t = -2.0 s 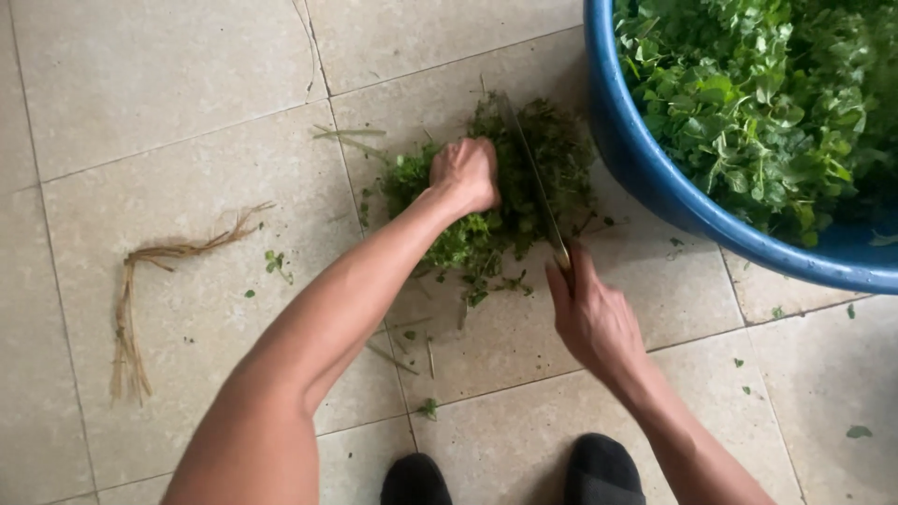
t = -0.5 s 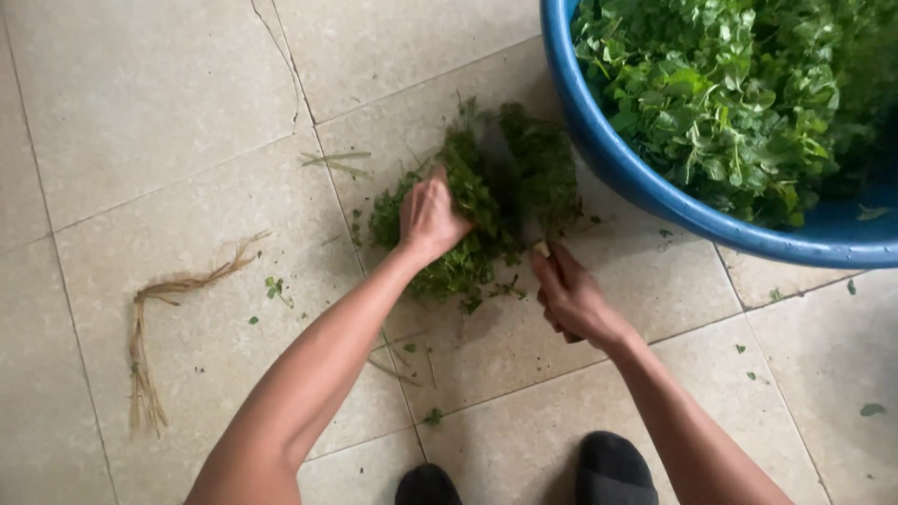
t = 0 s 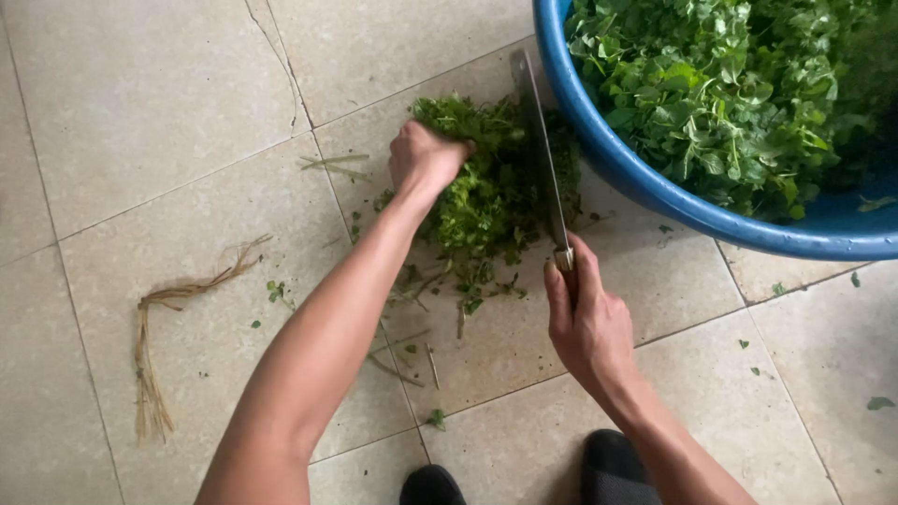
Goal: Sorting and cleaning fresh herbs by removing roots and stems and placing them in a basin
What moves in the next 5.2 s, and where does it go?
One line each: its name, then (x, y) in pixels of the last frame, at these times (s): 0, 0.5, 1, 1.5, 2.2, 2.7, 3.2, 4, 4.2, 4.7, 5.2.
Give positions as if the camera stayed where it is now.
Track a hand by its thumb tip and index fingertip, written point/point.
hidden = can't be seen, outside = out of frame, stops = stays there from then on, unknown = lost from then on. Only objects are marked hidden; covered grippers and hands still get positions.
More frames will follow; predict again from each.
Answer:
wooden-handled cleaver: (550, 189) (517, 220) (504, 215) (535, 182) (526, 228) (522, 153) (479, 103) (479, 103) (479, 103) (479, 103) (505, 162)
bunch of cilantro: (466, 182) (457, 218) (438, 227) (387, 248) (467, 216) (358, 260) (445, 258) outside outside outside outside
left hand: (472, 164)/(440, 157) (467, 199)/(451, 201) (443, 225)/(425, 204) (413, 252)/(394, 203) (489, 217)/(477, 192) (384, 262)/(362, 204) (483, 261)/(459, 153) outside (872, 1)/outside outside outside
right hand: (542, 270)/(556, 237) (522, 277)/(533, 253) (513, 267)/(525, 243) (535, 268)/(547, 225) (528, 280)/(541, 255) (543, 224)/(548, 182) (452, 358)/(537, 85) outside outside outside (542, 251)/(510, 199)

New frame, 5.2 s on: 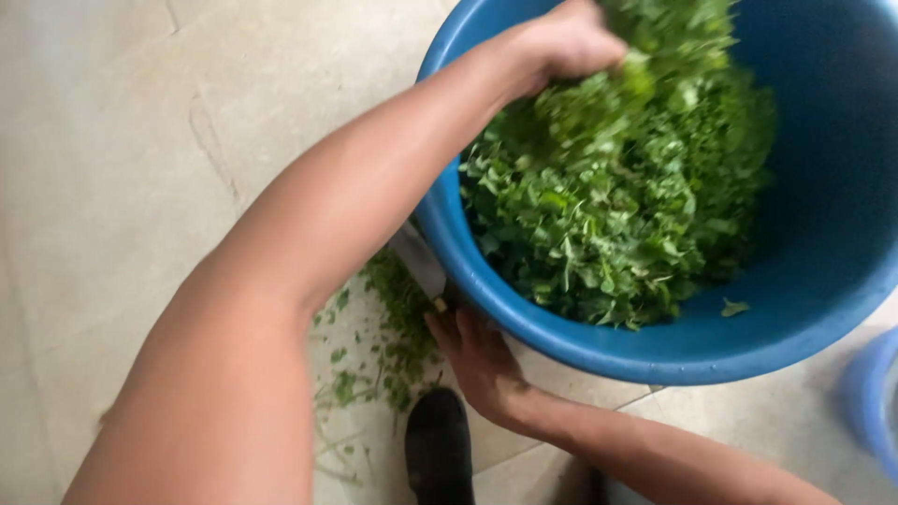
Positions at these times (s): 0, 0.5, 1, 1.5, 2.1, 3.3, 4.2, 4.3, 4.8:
wooden-handled cleaver: (427, 278) (373, 264) (792, 102) (650, 116) (632, 137) (610, 167) (747, 50) stops
bunch of cilantro: (631, 77) outside (650, 37) (587, 142) (598, 131) (587, 127) (672, 137) (684, 153) (660, 186)
left hand: (622, 68)/(613, 66) outside (618, 59)/(609, 45) (578, 143)/(570, 138) (571, 149)/(569, 144) (559, 156)/(556, 146) (663, 195)/(678, 35) (682, 219)/(693, 47) (664, 230)/(663, 204)
right hand: (466, 357)/(430, 314) (412, 343)/(407, 272) (729, 211)/(776, 151) (638, 182)/(648, 167) (625, 204)/(632, 194) (603, 212)/(616, 210) (619, 152)/(762, 34) (658, 137)/(771, 57) (671, 132)/(752, 80)

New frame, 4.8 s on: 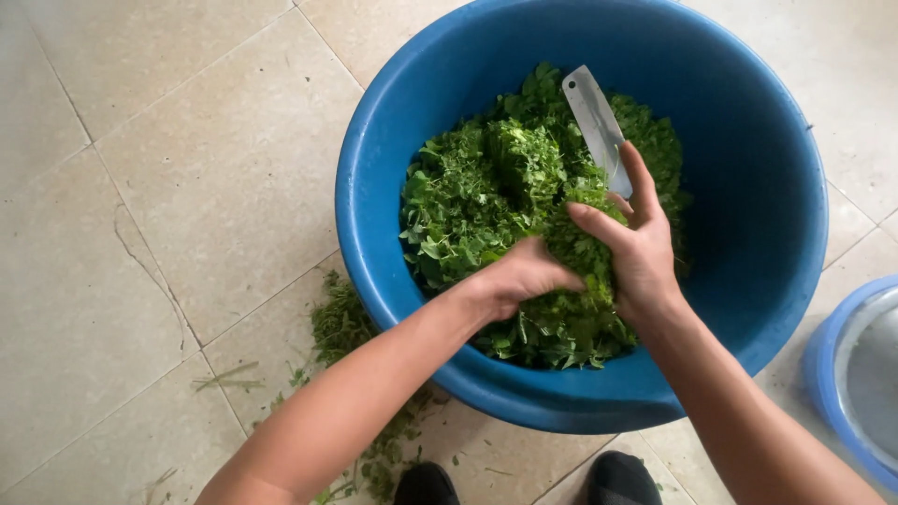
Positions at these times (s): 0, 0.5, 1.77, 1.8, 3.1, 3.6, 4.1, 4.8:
wooden-handled cleaver: (608, 154) (608, 154) (589, 141) (579, 147) (559, 183) (602, 157) (597, 206) (597, 206)
bunch of cilantro: (582, 245) (557, 197) (528, 159) (528, 158) (531, 151) (465, 159) (513, 172) hidden
left hand: (596, 285)/(591, 256) (583, 247)/(564, 233) (520, 200)/(492, 176) (522, 199)/(493, 175) (523, 185)/(510, 170) (502, 148)/(468, 140) (560, 141)/(487, 166) (545, 185)/(515, 129)
right hand: (577, 202)/(637, 141) (551, 139)/(595, 112) (586, 212)/(597, 185) (582, 215)/(590, 190) (563, 235)/(562, 225) (614, 237)/(629, 215) (542, 216)/(552, 211) (610, 198)/(606, 215)

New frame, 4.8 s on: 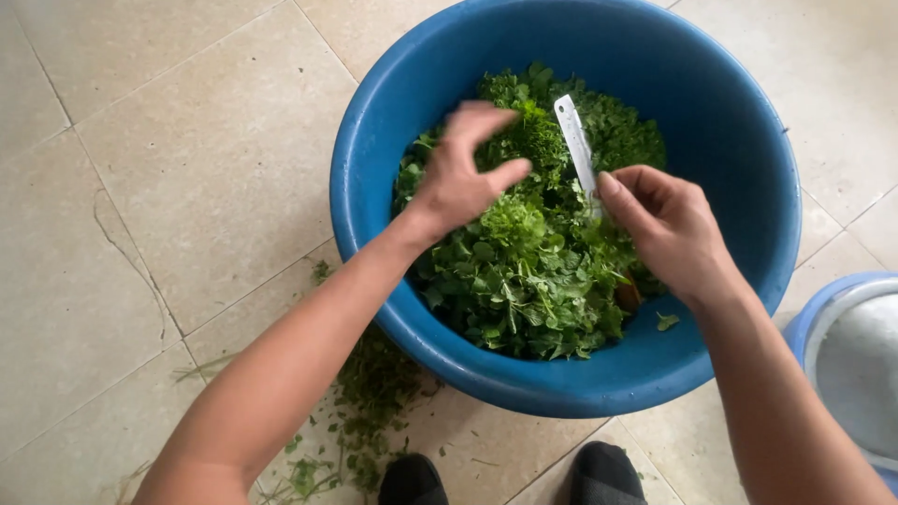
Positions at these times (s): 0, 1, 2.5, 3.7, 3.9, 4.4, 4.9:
wooden-handled cleaver: (589, 189) (589, 189) (589, 189) (625, 182) (616, 205) (583, 223) (571, 218)
left hand: (537, 171)/(509, 117) (572, 132)/(568, 133) (575, 154)/(562, 165) (362, 197)/(362, 220) (523, 217)/(530, 162) (546, 178)/(521, 134) (491, 198)/(552, 131)
right hand: (598, 184)/(594, 201) (585, 152)/(576, 156) (573, 175)/(573, 197) (636, 241)/(652, 256) (642, 268)/(626, 270) (600, 311)/(589, 291) (576, 307)/(571, 296)

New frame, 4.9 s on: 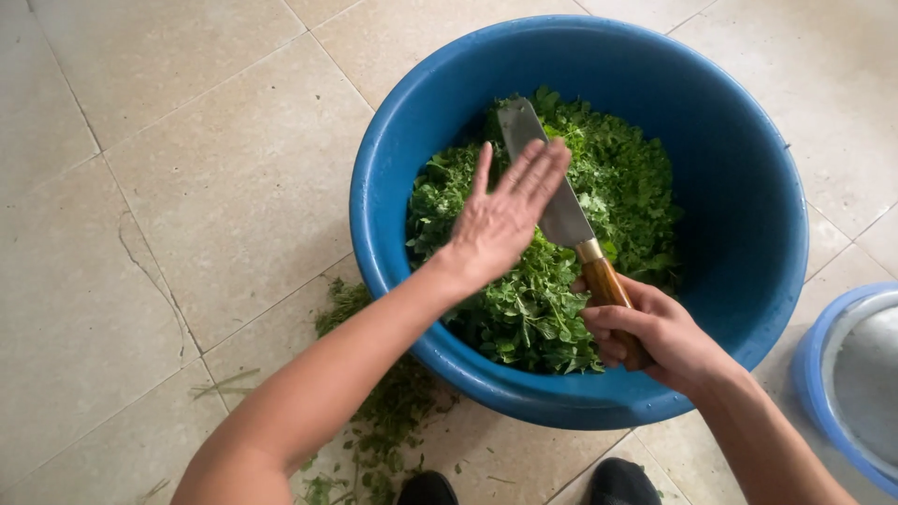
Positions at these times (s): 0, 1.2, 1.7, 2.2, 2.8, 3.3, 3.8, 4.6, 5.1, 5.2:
wooden-handled cleaver: (575, 227) outside outside outside hidden hidden hidden hidden hidden hidden
heap of chopped herb leaves: (542, 245) (542, 245) (542, 245) (542, 245) (542, 245) (549, 270) (552, 265) stops
left hand: (497, 213)/(554, 148) (472, 266)/(468, 267) unknown
right hand: (584, 317)/(578, 306) (881, 317)/outside outside outside (556, 211)/(564, 142) (634, 350)/(592, 297) (596, 261)/(611, 182) (630, 205)/(638, 210) (611, 241)/(594, 223) (616, 245)/(596, 226)

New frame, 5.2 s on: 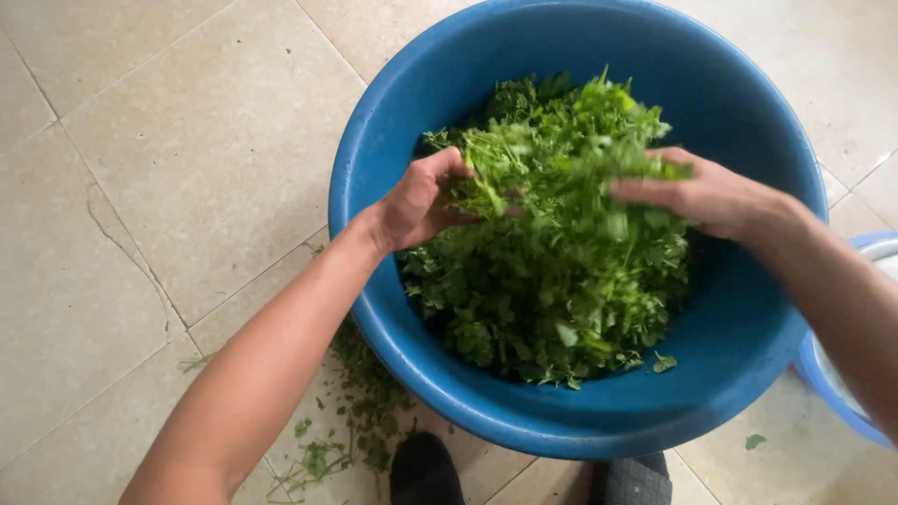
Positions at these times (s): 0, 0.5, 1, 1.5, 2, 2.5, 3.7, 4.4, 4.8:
left hand: (475, 176)/(488, 181) (469, 178)/(465, 189) (459, 206)/(454, 196) (513, 239)/(518, 208) (482, 218)/(469, 221) (553, 188)/(555, 187) (525, 229)/(530, 222) (305, 295)/(307, 286) (489, 291)/(496, 216)
right hand: (615, 203)/(594, 183) (593, 155)/(601, 136) (571, 242)/(558, 223) (574, 194)/(570, 195) (568, 165)/(574, 150) (554, 225)/(539, 136) (540, 243)/(532, 236) (634, 188)/(653, 175) (568, 292)/(550, 217)

